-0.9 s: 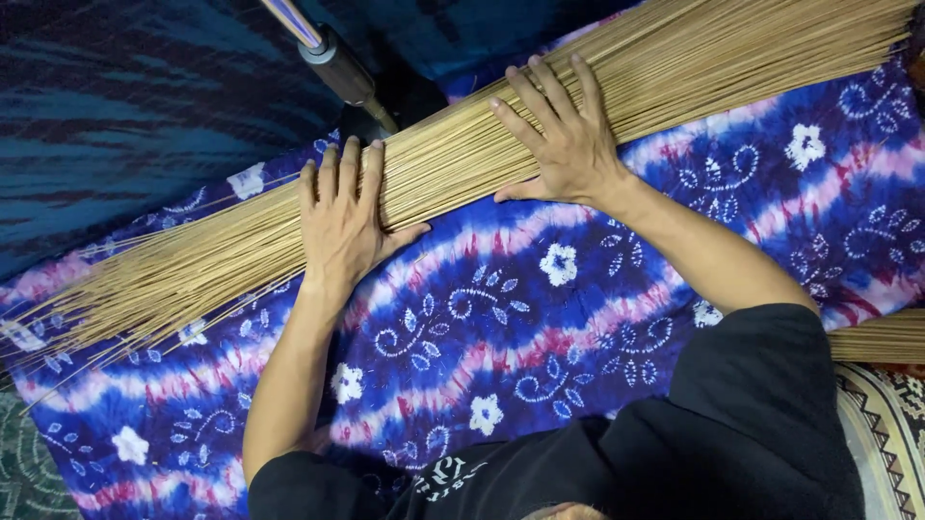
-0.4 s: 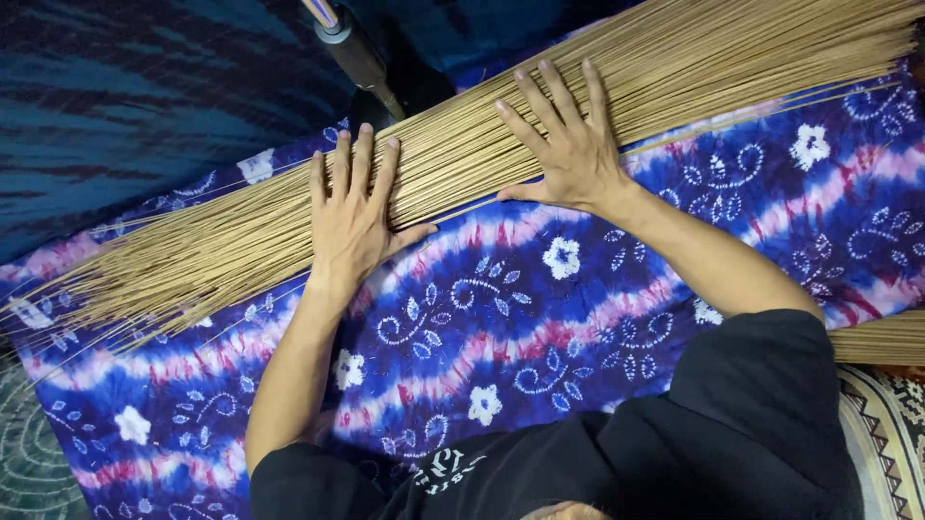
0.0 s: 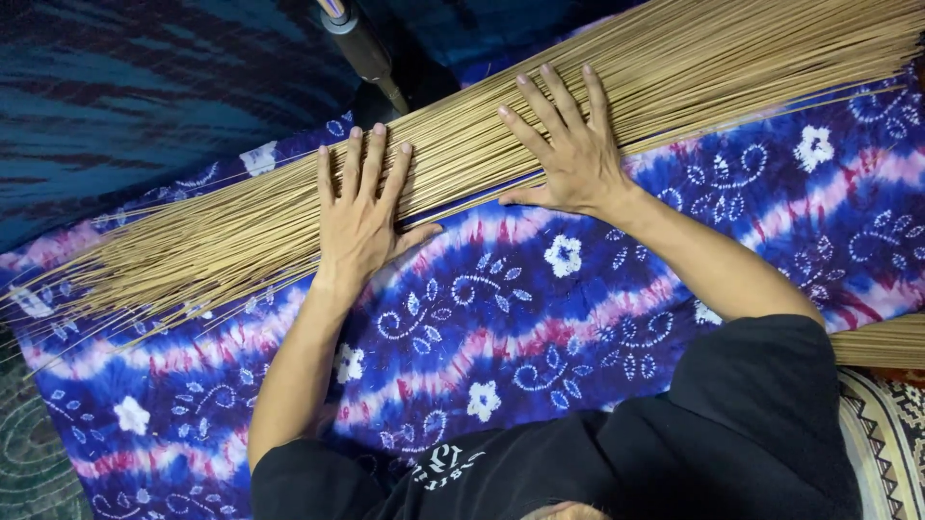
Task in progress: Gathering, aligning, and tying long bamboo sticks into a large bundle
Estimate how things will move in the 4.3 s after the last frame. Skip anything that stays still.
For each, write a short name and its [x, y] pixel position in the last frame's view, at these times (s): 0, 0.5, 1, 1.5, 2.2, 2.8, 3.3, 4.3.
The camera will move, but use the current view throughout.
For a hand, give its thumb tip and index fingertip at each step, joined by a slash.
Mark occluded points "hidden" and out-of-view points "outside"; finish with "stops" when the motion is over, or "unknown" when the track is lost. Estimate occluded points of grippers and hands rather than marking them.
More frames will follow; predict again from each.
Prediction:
loose bunch of long bamboo sticks: [462, 147] [464, 143] [462, 151] [510, 150] stops
bamboo stick bundle tied with red string: [882, 344] [882, 344] [882, 344] [882, 344] [882, 344] outside outside [708, 182]
left hand: [447, 226]/[407, 141] [442, 218]/[392, 148] [443, 219]/[401, 141] [530, 244]/[506, 166] [811, 419]/[883, 363] [868, 452]/outside [813, 451]/[895, 396] [753, 362]/[772, 333]
right hand: [497, 201]/[500, 106] [502, 190]/[508, 104] [510, 193]/[516, 107] [558, 215]/[593, 131] outside outside outside [827, 336]/[880, 355]

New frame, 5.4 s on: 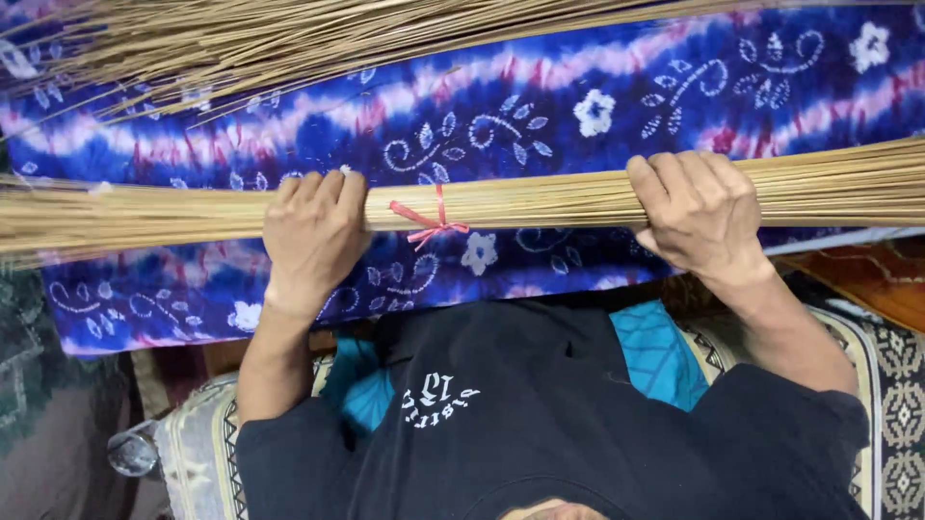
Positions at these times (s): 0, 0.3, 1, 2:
bamboo stick bundle tied with red string: [484, 204] [480, 201] [476, 195] [458, 200]
left hand: [345, 193]/[346, 199] [371, 213]/[354, 216] [393, 231]/[380, 205] [405, 224]/[397, 200]
right hand: [646, 193]/[643, 155] [622, 193]/[612, 137] [500, 214]/[499, 174] [398, 237]/[399, 225]

